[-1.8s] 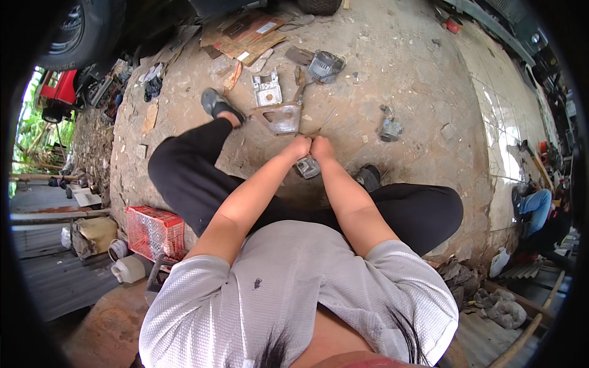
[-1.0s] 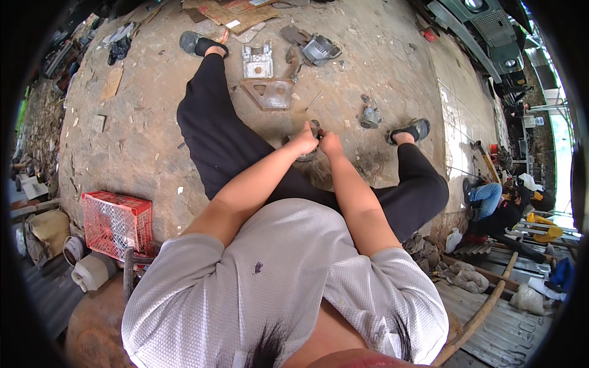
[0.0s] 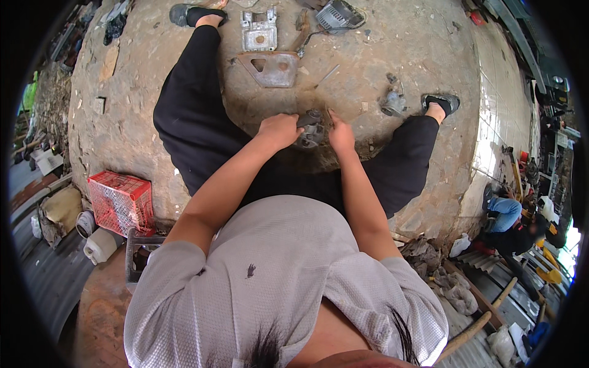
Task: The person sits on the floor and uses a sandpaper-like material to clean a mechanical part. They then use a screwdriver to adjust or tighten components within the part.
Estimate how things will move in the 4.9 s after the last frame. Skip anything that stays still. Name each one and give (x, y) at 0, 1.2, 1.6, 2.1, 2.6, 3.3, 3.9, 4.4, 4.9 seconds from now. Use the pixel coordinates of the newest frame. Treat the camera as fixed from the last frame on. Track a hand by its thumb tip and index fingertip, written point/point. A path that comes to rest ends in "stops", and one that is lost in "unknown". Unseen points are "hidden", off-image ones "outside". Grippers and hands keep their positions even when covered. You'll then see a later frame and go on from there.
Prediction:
gray metal mechanical part with dark lever: (310, 132) (307, 126) (307, 124) (306, 122) (307, 120) (305, 124) (303, 120) stops
reddish-brown sandpaper piece: (329, 118) (320, 107) (332, 107) (326, 114) (320, 107) (314, 97) (318, 97) (312, 95) (315, 105)
left hand: (302, 131)/(295, 123) (301, 121)/(296, 115) (302, 110)/(294, 109) (302, 107)/(296, 107) (306, 115)/(297, 111) (295, 121)/(301, 105) (289, 118)/(299, 101) (291, 118)/(299, 100) (297, 122)/(300, 113)
right hand: (334, 125)/(328, 106) (326, 125)/(323, 105) (332, 124)/(330, 102) (332, 125)/(327, 104) (326, 123)/(321, 103) (326, 118)/(323, 100) (320, 118)/(316, 98) stops

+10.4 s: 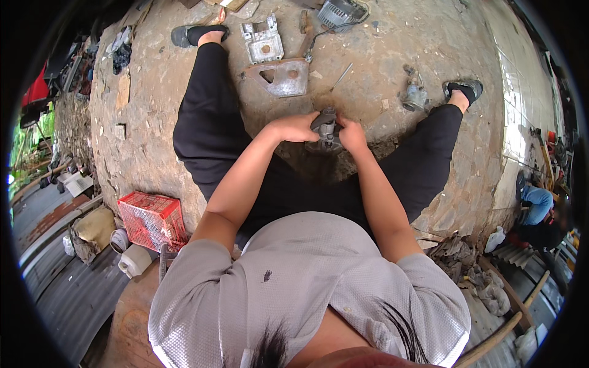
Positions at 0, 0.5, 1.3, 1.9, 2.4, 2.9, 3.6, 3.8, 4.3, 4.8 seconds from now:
reddish-brown sandpaper piece: (338, 118) (340, 117) (335, 103) (340, 114) (339, 110) (335, 105) (335, 105) (341, 105) (340, 115) (337, 110)

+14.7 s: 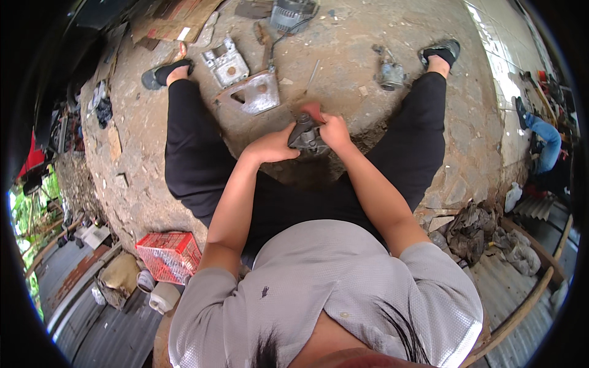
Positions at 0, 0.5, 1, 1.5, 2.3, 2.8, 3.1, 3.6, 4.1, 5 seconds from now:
gray metal mechanical part with dark lever: (307, 136) (307, 137) (302, 140) (297, 143) (304, 140) (309, 134) stops
reddish-brown sandpaper piece: (313, 112) (310, 111) (293, 111) (289, 108) (302, 108) (340, 95) (358, 92) (346, 96) (318, 120) (330, 123)
left hand: (296, 154)/(292, 125) (298, 158)/(291, 128) (295, 154)/(290, 124) (287, 155)/(287, 125) (292, 153)/(292, 124) (299, 126)/(301, 131) (303, 120)/(303, 124) (288, 149)/(292, 138) (292, 146)/(289, 137) (288, 142)/(289, 130)
right hand: (323, 122)/(313, 111) (322, 124)/(312, 113) (313, 123)/(303, 113) (312, 122)/(304, 113) (320, 117)/(310, 107) (345, 109)/(340, 100) (357, 105)/(358, 97) (354, 109)/(349, 102) (328, 133)/(311, 117) (339, 132)/(323, 116)

